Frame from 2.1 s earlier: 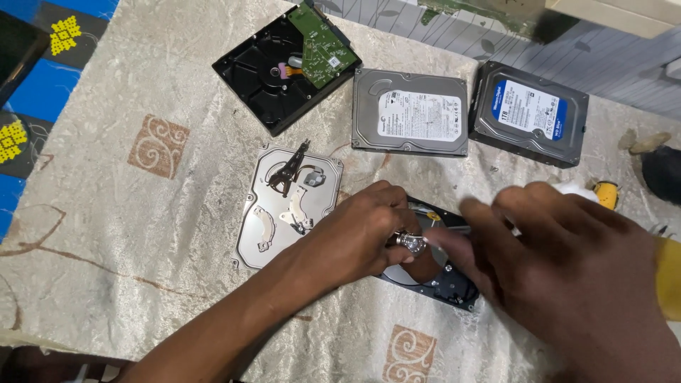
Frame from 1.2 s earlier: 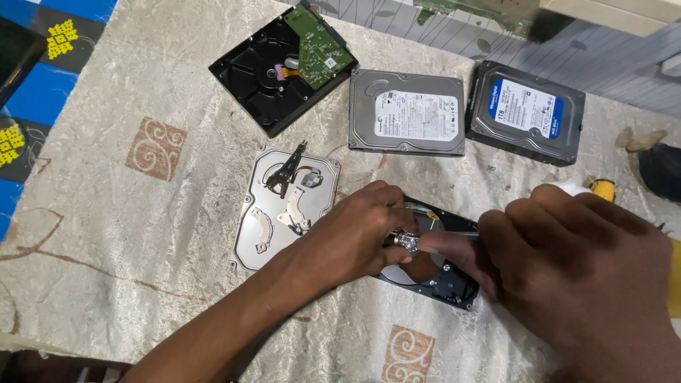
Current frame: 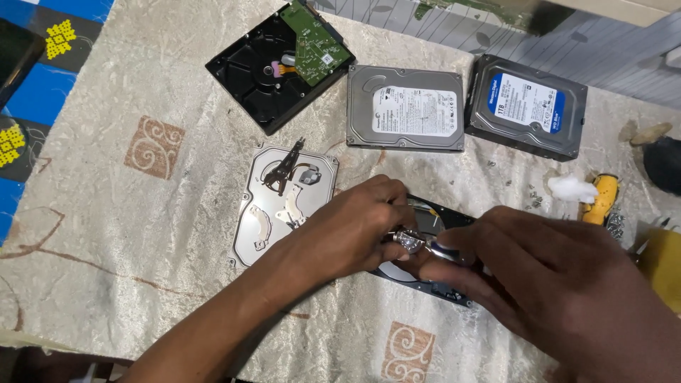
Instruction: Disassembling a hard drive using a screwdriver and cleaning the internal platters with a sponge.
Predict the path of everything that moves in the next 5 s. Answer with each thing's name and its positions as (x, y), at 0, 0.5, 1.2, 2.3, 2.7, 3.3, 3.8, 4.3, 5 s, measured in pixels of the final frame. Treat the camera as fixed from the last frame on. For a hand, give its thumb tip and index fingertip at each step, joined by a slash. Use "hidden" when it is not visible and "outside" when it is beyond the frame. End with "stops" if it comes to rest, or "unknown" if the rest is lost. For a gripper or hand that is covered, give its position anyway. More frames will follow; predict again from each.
blue-handled screwdriver with long metal shaft: (444, 251) (453, 242) (446, 250) (440, 245) (438, 245) (451, 228) (448, 238) (473, 242) outside
left hand: (406, 257)/(414, 233) (434, 260)/(427, 237) (413, 262)/(416, 236) (409, 263)/(417, 233) (406, 263)/(411, 241) (406, 262)/(412, 238) (406, 262)/(414, 233) (409, 266)/(424, 237) (464, 151)/(492, 167)
right hand: (432, 284)/(452, 247) (391, 263)/(505, 269) (424, 284)/(463, 245) (442, 278)/(442, 230) (430, 269)/(446, 237) (448, 229)/(461, 214) (456, 247)/(459, 223) (472, 255)/(480, 235) outside

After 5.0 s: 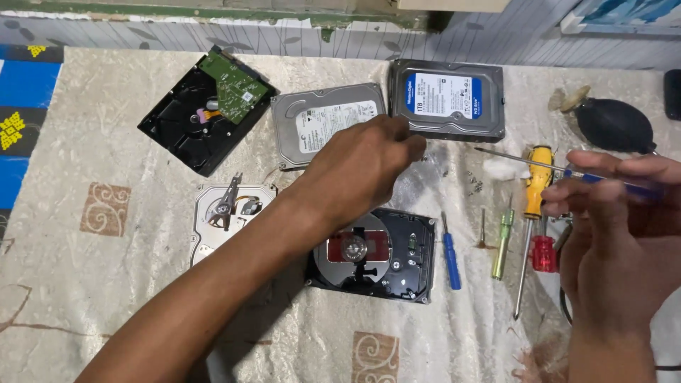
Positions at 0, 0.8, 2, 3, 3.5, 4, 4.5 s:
blue-handled screwdriver with long metal shaft: (575, 174) (546, 185) (444, 285) (416, 286) (405, 272) (402, 278) (346, 255)
tiny metal screw: hidden hidden (352, 248) (334, 252) (335, 245) hidden hidden
left hand: (371, 156)/(398, 166) (388, 198)/(391, 188) (348, 256)/(349, 239) (330, 259)/(327, 242) (333, 254)/(326, 234) (345, 255)/(346, 244) (350, 256)/(347, 253)
right hand: (606, 179)/(625, 168) (555, 184)/(576, 179) (459, 281)/(458, 306) (433, 282)/(456, 290) (417, 282)/(443, 263) (399, 294)/(389, 275) (337, 265)/(338, 244)

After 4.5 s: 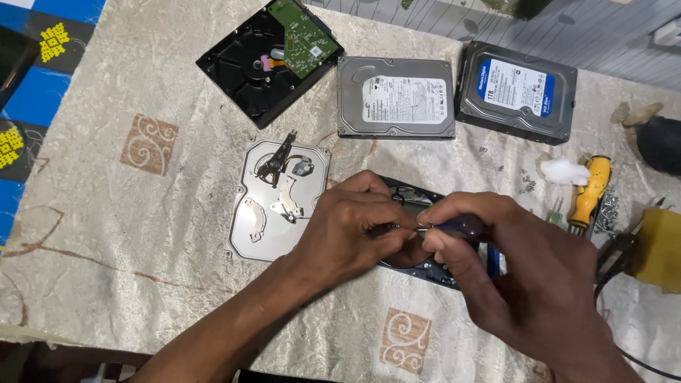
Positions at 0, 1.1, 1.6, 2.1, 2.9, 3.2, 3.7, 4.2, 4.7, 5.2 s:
blue-handled screwdriver with long metal shaft: (449, 227) (429, 213) (434, 229) (433, 229) (427, 227) (425, 234) (434, 242) (430, 236) (433, 246) (430, 243)
left hand: (415, 232)/(415, 228) (380, 238)/(411, 230) (381, 241)/(412, 228) (380, 236)/(410, 228) (382, 238)/(412, 228) (395, 242)/(409, 231) (397, 238)/(412, 231) (398, 242)/(408, 230) stops
right hand: (438, 235)/(439, 215) (426, 219)/(422, 207) (424, 241)/(427, 217) (425, 240)/(429, 217) (416, 236)/(435, 205) (411, 243)/(435, 217) (411, 246)/(444, 212) (434, 251)/(426, 222) (401, 247)/(451, 248) (394, 260)/(466, 239)

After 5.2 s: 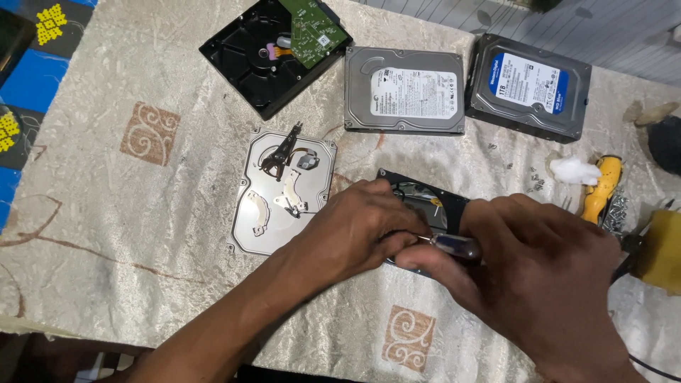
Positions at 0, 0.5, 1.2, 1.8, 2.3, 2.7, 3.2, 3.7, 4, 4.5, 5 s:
blue-handled screwdriver with long metal shaft: (443, 243) (449, 244) (435, 242) (459, 248) (448, 245) (469, 246) (436, 243) (455, 246) (446, 242) (436, 236) (451, 238)
left hand: (413, 241)/(428, 234) (408, 245)/(427, 231) (415, 243)/(420, 233) (435, 253)/(427, 236) (411, 230)/(424, 220) (407, 248)/(421, 223) (420, 247)/(422, 232) (401, 240)/(417, 216) (421, 246)/(420, 231) (402, 235)/(419, 214) (394, 243)/(413, 215)
right hand: (406, 259)/(480, 239) (439, 268)/(468, 234) (471, 290)/(440, 250) (406, 251)/(504, 274) (449, 272)/(468, 242) (415, 240)/(515, 277) (472, 284)/(445, 246) (402, 251)/(508, 282) (403, 258)/(503, 278) (440, 266)/(446, 236) (392, 235)/(501, 273)

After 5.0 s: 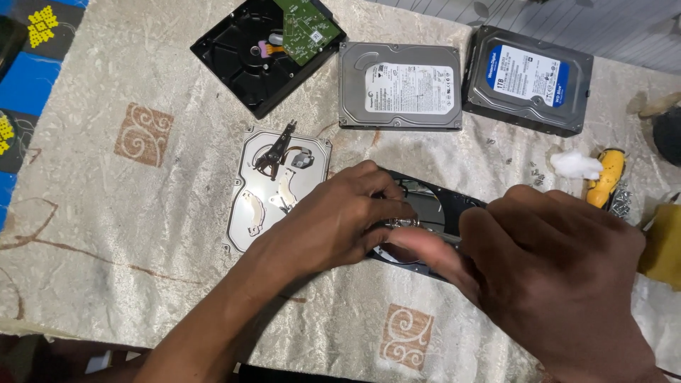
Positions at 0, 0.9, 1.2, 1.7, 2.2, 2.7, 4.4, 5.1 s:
blue-handled screwdriver with long metal shaft: (447, 238) (414, 228) (409, 226) (420, 228) (411, 230) (587, 218) hidden (480, 236)
left hand: (391, 242)/(411, 214) (396, 238)/(412, 212) (398, 239)/(407, 212) (397, 240)/(406, 210) (395, 239)/(404, 211) (392, 239)/(410, 196) (372, 266)/(367, 230) (316, 269)/(316, 239)
right hand: (387, 236)/(498, 274) (414, 260)/(427, 239) (410, 257)/(428, 227) (403, 254)/(429, 228) (400, 258)/(444, 236) (637, 270)/(649, 307) unknown

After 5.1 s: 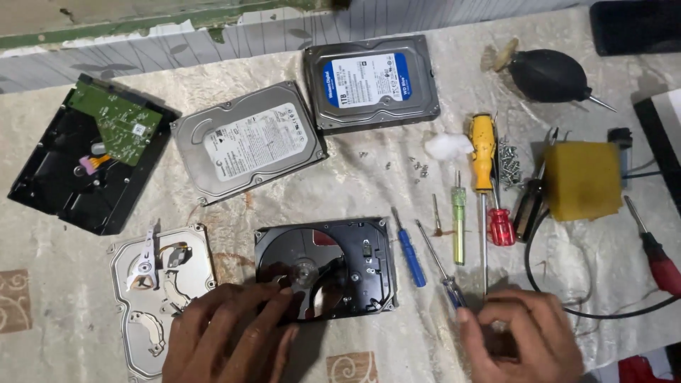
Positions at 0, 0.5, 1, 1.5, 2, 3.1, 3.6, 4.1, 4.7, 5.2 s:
blue-handled screwdriver with long metal shaft: (448, 282) (495, 244) stops
small white cleaning sponge wad: (448, 147) (531, 171) (543, 182) (405, 255) (404, 236) (407, 251) (410, 262) (409, 252) (411, 272) (408, 269)
left hand: (290, 320)/(287, 289) (358, 286)/(351, 228) (396, 262)/(376, 241) (389, 249)/(374, 242) (387, 265)/(382, 235) (371, 262)/(384, 239) (392, 262)/(377, 236) (366, 263)/(387, 243) (375, 260)/(374, 251) (363, 266)/(385, 237)
right hand: (462, 300)/(477, 316) (544, 188)/(538, 163) (549, 190)/(551, 177) (411, 263)/(408, 253) (414, 244)/(413, 236) (415, 256)/(417, 243) (418, 268)/(413, 259) (414, 257)/(417, 251) (422, 281)/(413, 265) (411, 274)/(409, 262)

